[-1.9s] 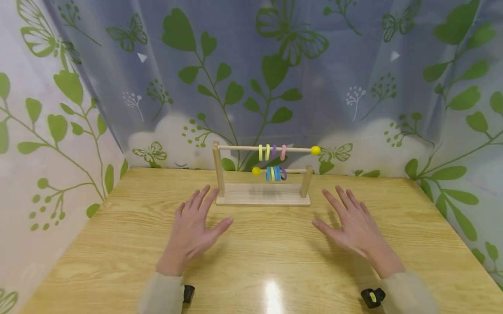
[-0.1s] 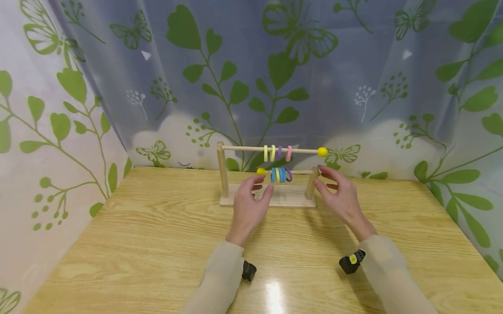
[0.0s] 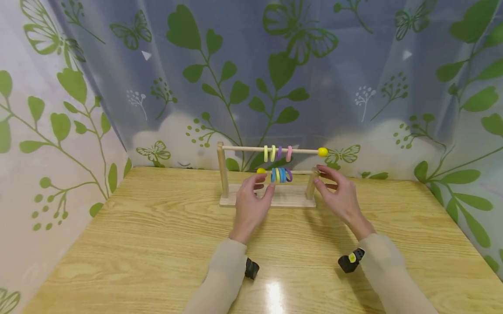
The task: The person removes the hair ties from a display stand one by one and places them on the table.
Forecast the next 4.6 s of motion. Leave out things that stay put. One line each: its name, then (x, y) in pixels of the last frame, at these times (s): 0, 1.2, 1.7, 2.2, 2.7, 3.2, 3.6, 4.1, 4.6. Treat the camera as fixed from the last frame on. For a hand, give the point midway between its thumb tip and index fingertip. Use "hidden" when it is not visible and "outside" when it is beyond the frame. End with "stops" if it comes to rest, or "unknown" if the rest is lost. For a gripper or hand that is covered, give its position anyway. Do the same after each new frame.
blue hair tie: (273, 175) (273, 175) (273, 174) (272, 175) (270, 175) (264, 173) (261, 172) stops
left hand: (270, 179) (274, 178) (274, 177) (273, 176) (270, 175) (265, 175) (260, 173) (257, 172) (256, 171)

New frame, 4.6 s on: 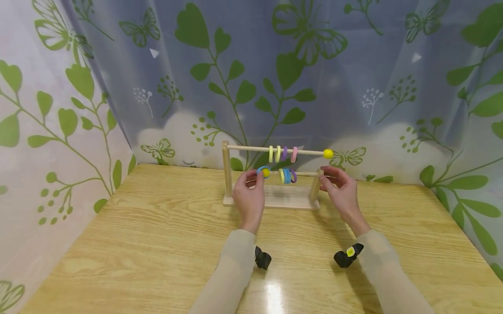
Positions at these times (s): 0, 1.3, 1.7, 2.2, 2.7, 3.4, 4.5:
blue hair tie: (263, 171) (256, 173) (255, 176) (254, 180) (256, 187) (255, 195) (248, 212)
left hand: (260, 171) (254, 172) (251, 174) (249, 178) (250, 182) (251, 189) (245, 204)

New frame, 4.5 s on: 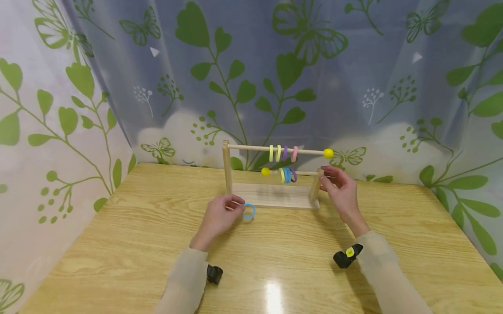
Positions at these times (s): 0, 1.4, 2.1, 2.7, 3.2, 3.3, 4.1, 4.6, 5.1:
left hand: (245, 203) (243, 207) (252, 199) (267, 190) (273, 185) (273, 183) (280, 180) stops

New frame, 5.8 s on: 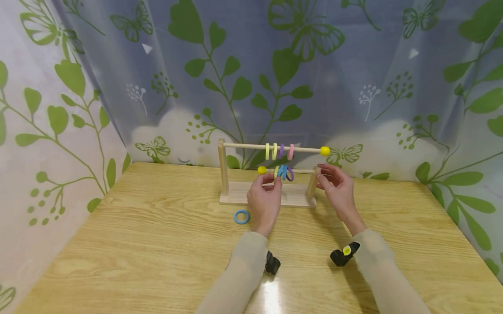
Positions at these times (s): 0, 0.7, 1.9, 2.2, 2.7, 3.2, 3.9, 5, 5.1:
yellow hair tie: (277, 173) (272, 171) (264, 170) (261, 169) (256, 170) (251, 174) (252, 179) (258, 196) (259, 198)
left hand: (276, 176) (271, 175) (262, 174) (261, 174) (255, 173) (249, 173) (249, 176) (254, 191) (254, 192)

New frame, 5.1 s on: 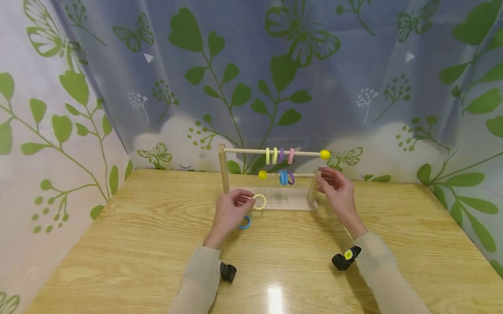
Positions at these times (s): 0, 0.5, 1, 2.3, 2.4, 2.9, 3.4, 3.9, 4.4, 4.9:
yellow hair tie: (259, 201) (259, 205) (260, 212) (258, 221) stops
left hand: (255, 196) (255, 199) (256, 206) (256, 212) (256, 212) (256, 207) (259, 198) (265, 192) (272, 188) (278, 182)

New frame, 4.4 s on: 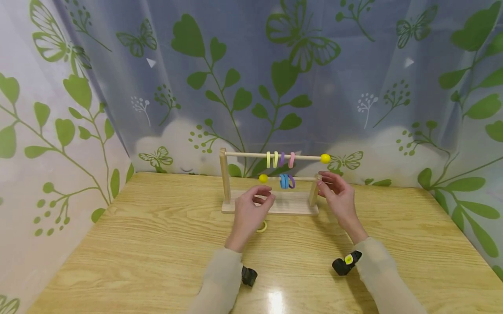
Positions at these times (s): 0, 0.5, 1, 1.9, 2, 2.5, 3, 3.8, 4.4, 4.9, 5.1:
blue hair tie: (282, 181) (282, 181) (282, 181) (283, 181) (283, 181) (282, 180) (280, 180) (273, 179) (268, 178) stops
left hand: (273, 191) (278, 185) (281, 184) (282, 184) (282, 184) (282, 184) (280, 183) (272, 182) (268, 181) (265, 180) (264, 180)

